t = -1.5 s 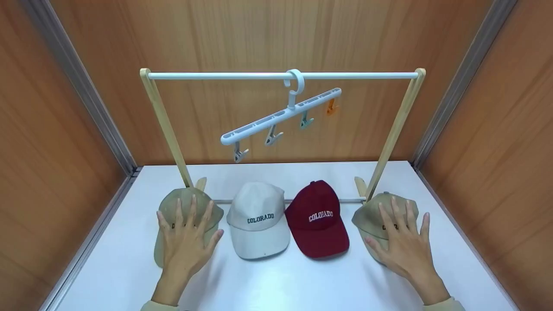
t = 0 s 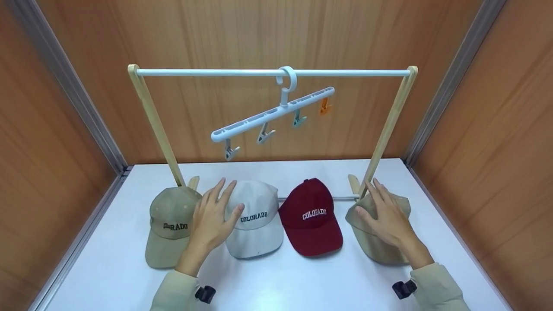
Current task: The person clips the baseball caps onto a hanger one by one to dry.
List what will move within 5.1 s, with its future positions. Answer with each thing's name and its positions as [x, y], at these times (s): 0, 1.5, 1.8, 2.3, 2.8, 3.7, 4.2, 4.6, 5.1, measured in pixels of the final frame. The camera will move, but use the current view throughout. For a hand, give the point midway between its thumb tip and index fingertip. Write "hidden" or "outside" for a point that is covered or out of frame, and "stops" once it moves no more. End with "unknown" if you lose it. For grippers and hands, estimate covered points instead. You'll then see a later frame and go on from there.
left hand: [235, 194] [279, 190] [284, 191] [289, 193] [291, 195] [290, 195] [292, 192] [295, 190] [298, 190]
right hand: [357, 195] [332, 178] [328, 180] [322, 184] [320, 185] [321, 192] stops

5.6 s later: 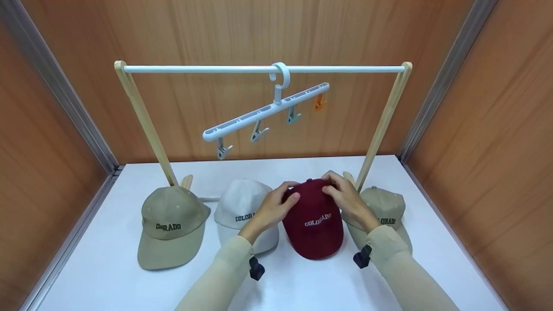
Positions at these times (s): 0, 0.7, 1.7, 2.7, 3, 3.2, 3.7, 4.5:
dark red baseball cap: [313, 218] [312, 206] [309, 180] [306, 170] [305, 168] [304, 168] stops
left hand: [297, 189] [300, 182] [298, 159] [299, 144] stops
right hand: [318, 187] [320, 179] [321, 158] [321, 146] [321, 143] [320, 139] [326, 118] [324, 102]

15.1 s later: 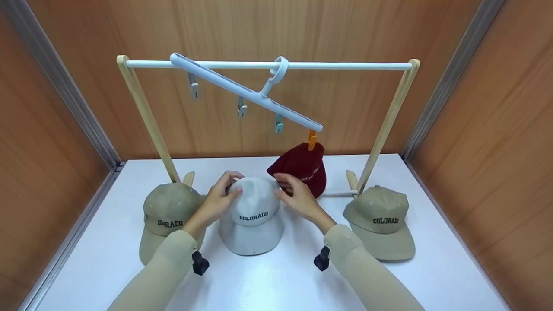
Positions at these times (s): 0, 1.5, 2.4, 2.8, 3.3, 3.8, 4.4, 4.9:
white baseball cap: [251, 215] [258, 211] [255, 199] [256, 193] [258, 188] [257, 184] [254, 181] [254, 178]
left hand: [238, 184] [246, 179] [243, 165] [244, 159] [247, 155] [247, 149] [247, 145] [248, 142]
right hand: [271, 184] [269, 180] [268, 167] [268, 161] [270, 156] [271, 152] [275, 145] [278, 134]

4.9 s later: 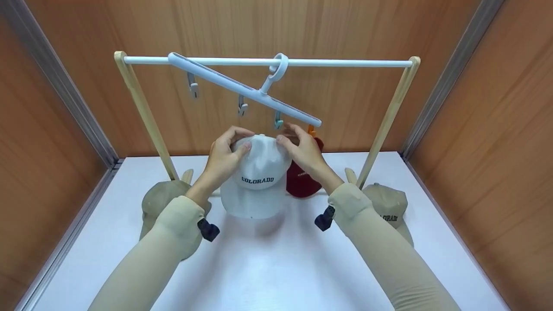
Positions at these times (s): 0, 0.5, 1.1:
right hand: [277, 131] [277, 119] [273, 116]

